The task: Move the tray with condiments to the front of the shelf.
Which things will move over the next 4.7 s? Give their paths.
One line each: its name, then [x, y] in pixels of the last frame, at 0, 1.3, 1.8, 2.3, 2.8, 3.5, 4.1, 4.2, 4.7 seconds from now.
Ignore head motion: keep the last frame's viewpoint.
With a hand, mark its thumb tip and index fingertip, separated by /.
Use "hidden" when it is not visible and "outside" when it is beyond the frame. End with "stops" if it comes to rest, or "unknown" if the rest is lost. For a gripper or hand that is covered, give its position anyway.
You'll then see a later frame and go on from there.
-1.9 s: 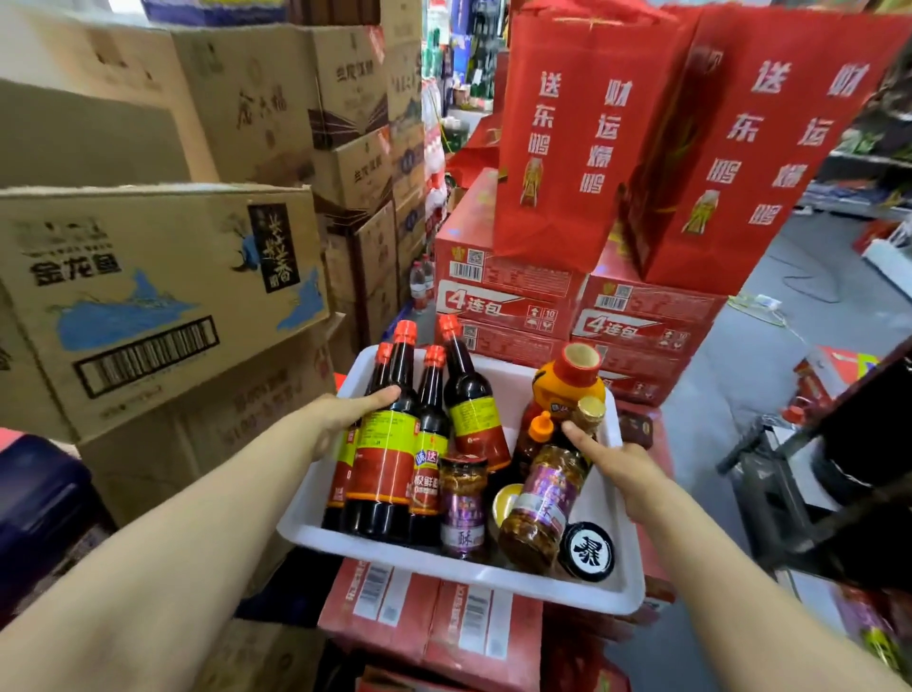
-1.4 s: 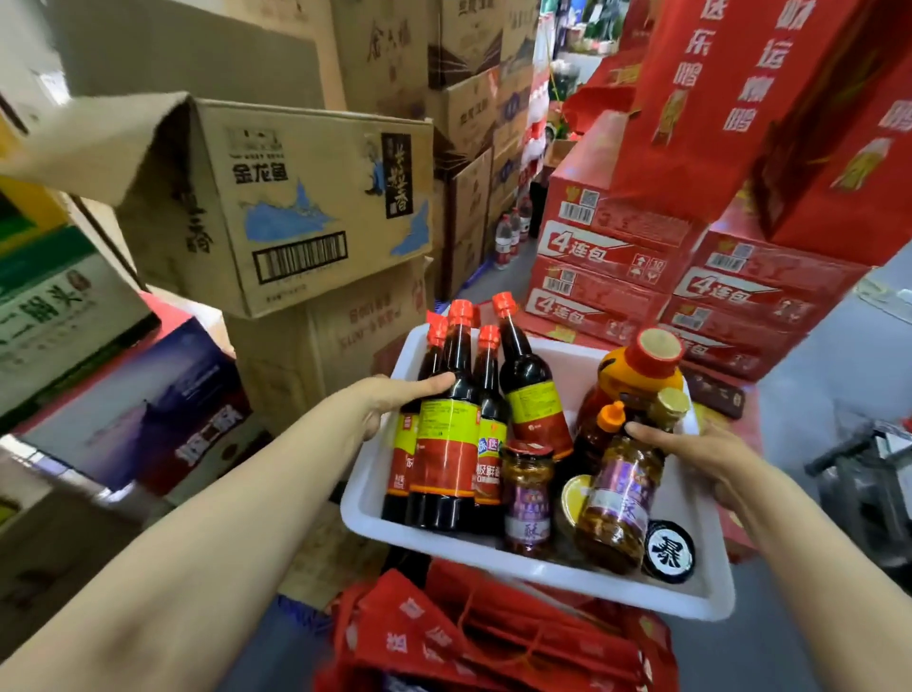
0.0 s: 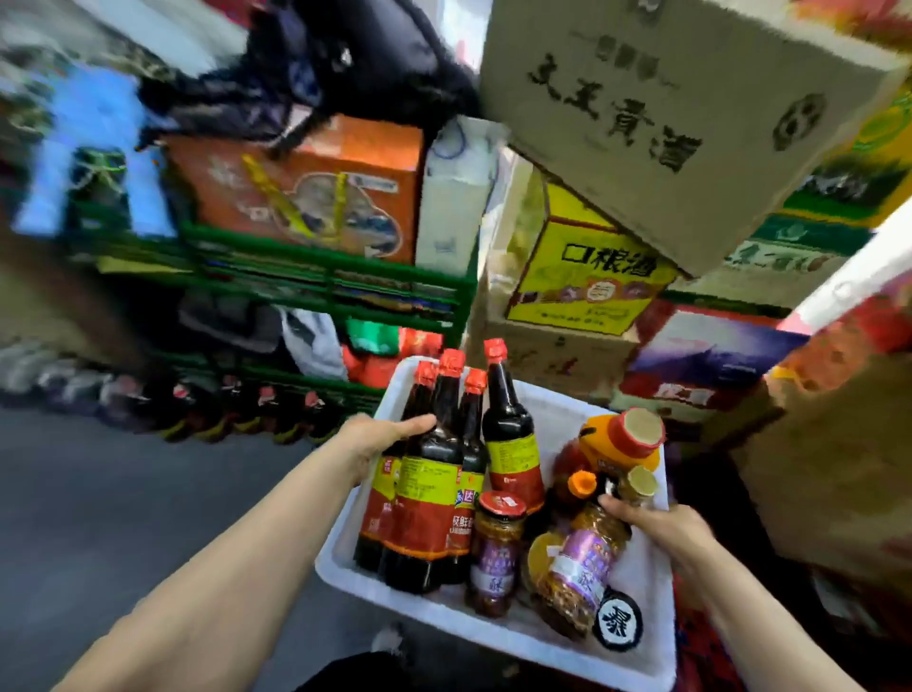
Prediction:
white tray of condiments with red-capped bottles: [499, 521] outside outside outside outside hidden hidden hidden hidden
left hand: [437, 415]/[383, 427] outside outside outside unknown
right hand: [597, 505]/[634, 525] outside outside outside outside unknown

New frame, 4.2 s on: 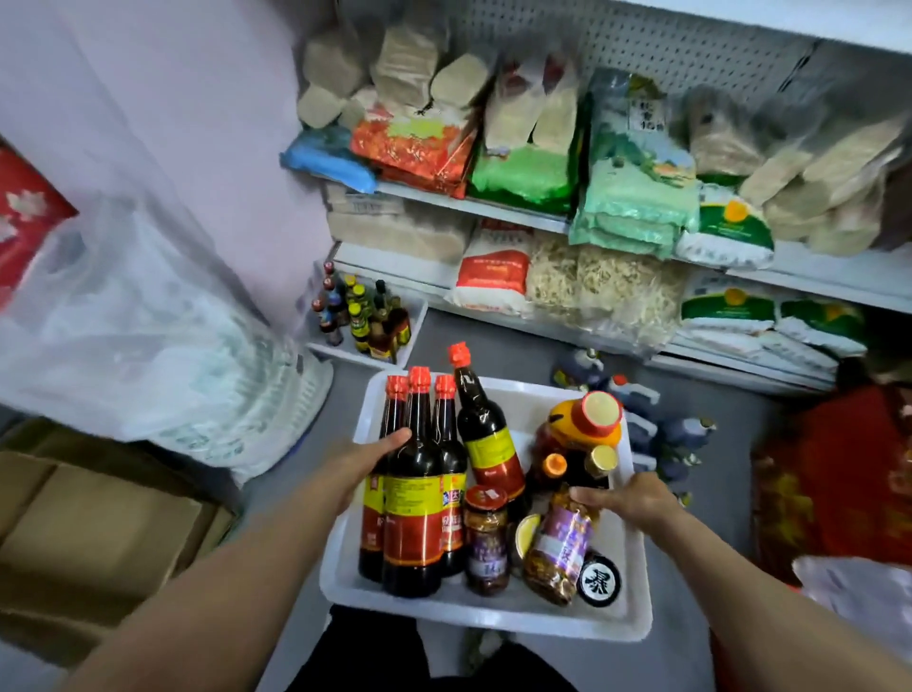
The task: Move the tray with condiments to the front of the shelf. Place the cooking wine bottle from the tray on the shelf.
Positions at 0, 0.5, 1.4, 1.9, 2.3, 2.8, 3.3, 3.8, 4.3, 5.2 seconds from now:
white tray of condiments with red-capped bottles: [487, 502] [464, 367] [475, 379] [472, 379] [477, 380] [474, 377] stops
cooking wine bottle with yellow and blue label: [379, 340] [379, 340] [379, 340] [379, 340] [379, 340] [379, 340] [379, 340] [380, 343] [381, 330] [404, 309]
left hand: [410, 429]/[390, 438] [425, 299]/[408, 312] [444, 336]/[420, 350] [443, 342]/[422, 354] [447, 341]/[423, 356] [426, 345]/[416, 361] [371, 342]/[366, 333] [379, 338]/[381, 327] [383, 315]/[383, 309] [396, 283]/[394, 273]
right hand: [570, 491]/[611, 493] [522, 364]/[548, 373] [506, 372]/[530, 381] [503, 368]/[535, 373] [503, 372]/[523, 376] [497, 387]/[509, 391] [386, 337]/[391, 326] [384, 335]/[389, 331] [390, 338]/[389, 324] [406, 309]/[406, 310]

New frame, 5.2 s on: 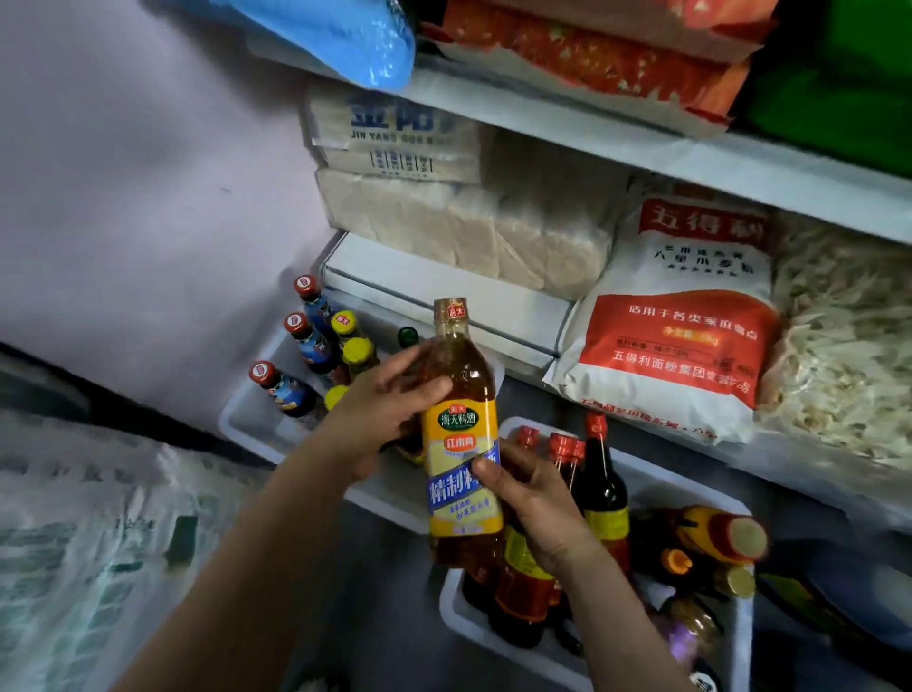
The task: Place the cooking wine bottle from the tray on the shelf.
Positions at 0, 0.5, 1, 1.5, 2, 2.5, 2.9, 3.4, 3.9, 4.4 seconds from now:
cooking wine bottle with yellow and blue label: [462, 442] [548, 318] hidden hidden hidden hidden hidden hidden hidden hidden

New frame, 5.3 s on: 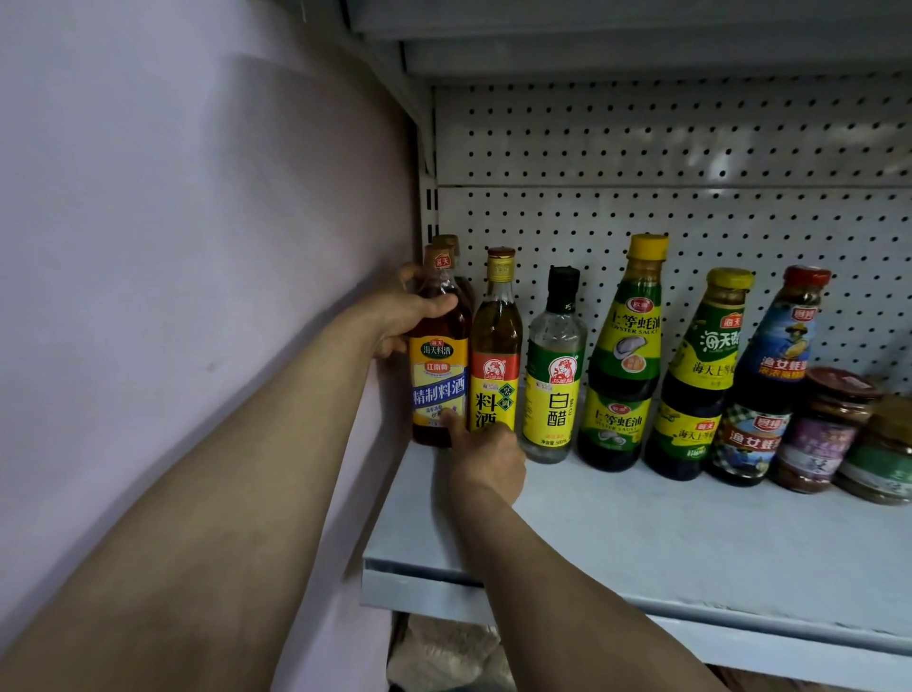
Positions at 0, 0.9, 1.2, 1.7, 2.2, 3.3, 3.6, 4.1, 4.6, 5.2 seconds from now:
cooking wine bottle with yellow and blue label: [439, 352] [448, 362] [448, 375] stops
left hand: [455, 302]/[441, 277] [447, 349]/[405, 332] [501, 543]/[452, 495] outside outside outside outside outside outside [688, 424]/[666, 450]
right hand: [449, 408]/[476, 435] [490, 449]/[515, 457] [556, 565]/[579, 524] outside outside outside outside outside outside outside

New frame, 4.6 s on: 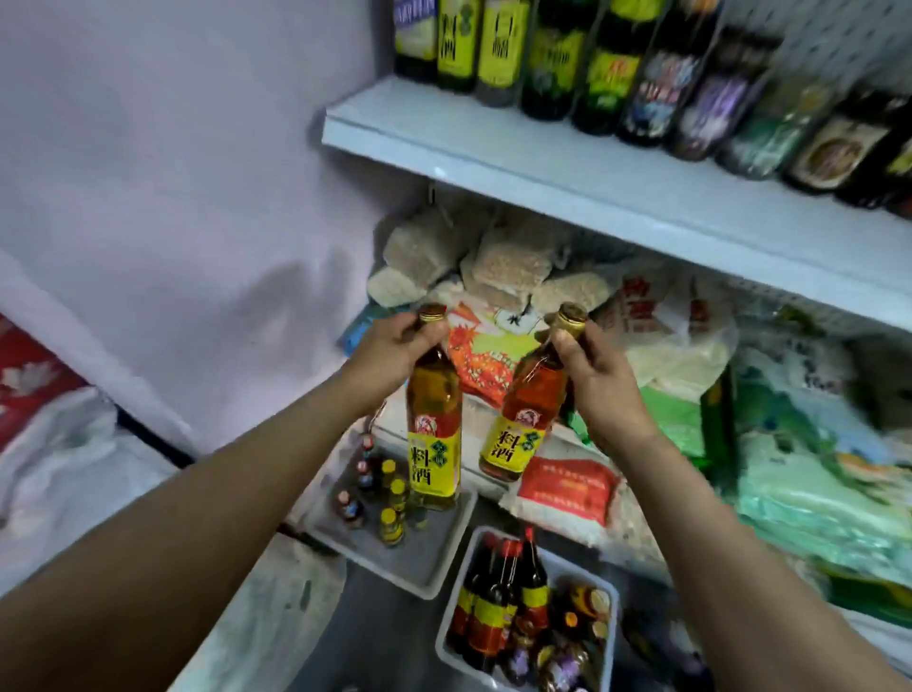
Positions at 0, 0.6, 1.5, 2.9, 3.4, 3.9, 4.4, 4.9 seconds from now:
slim cooking wine bottle with yellow and red label: [433, 414] [423, 35] outside outside stops
slim cooking wine bottle with yellow and red label: [530, 399] outside outside outside outside outside outside outside
left hand: [445, 323]/[447, 334] outside outside outside outside outside outside outside
right hand: [552, 333]/[542, 328] outside outside [419, 76]/[457, 58] [424, 71]/[452, 58] [426, 65]/[453, 51] [423, 87]/[451, 59] [436, 84]/[460, 59]

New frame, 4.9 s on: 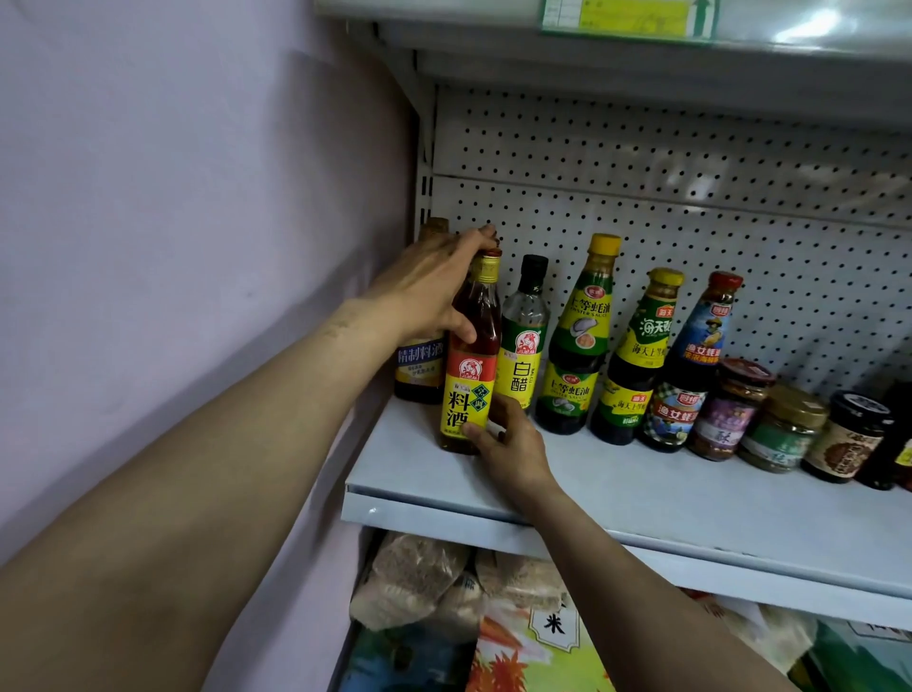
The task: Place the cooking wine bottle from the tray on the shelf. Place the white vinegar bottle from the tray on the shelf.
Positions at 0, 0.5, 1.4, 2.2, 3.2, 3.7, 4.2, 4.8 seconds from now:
slim cooking wine bottle with yellow and red label: [472, 357] [475, 340] [477, 326] [478, 324] [521, 363] [521, 363] [521, 363] hidden
left hand: [473, 342]/[486, 239] [475, 327]/[485, 224] [479, 313]/[489, 216] [476, 311]/[490, 220] [547, 660]/[536, 544] outside outside outside
right hand: [465, 426]/[482, 395] [469, 407]/[496, 424] [471, 386]/[505, 416] [475, 392]/[497, 422] [666, 635]/[640, 534] outside outside outside

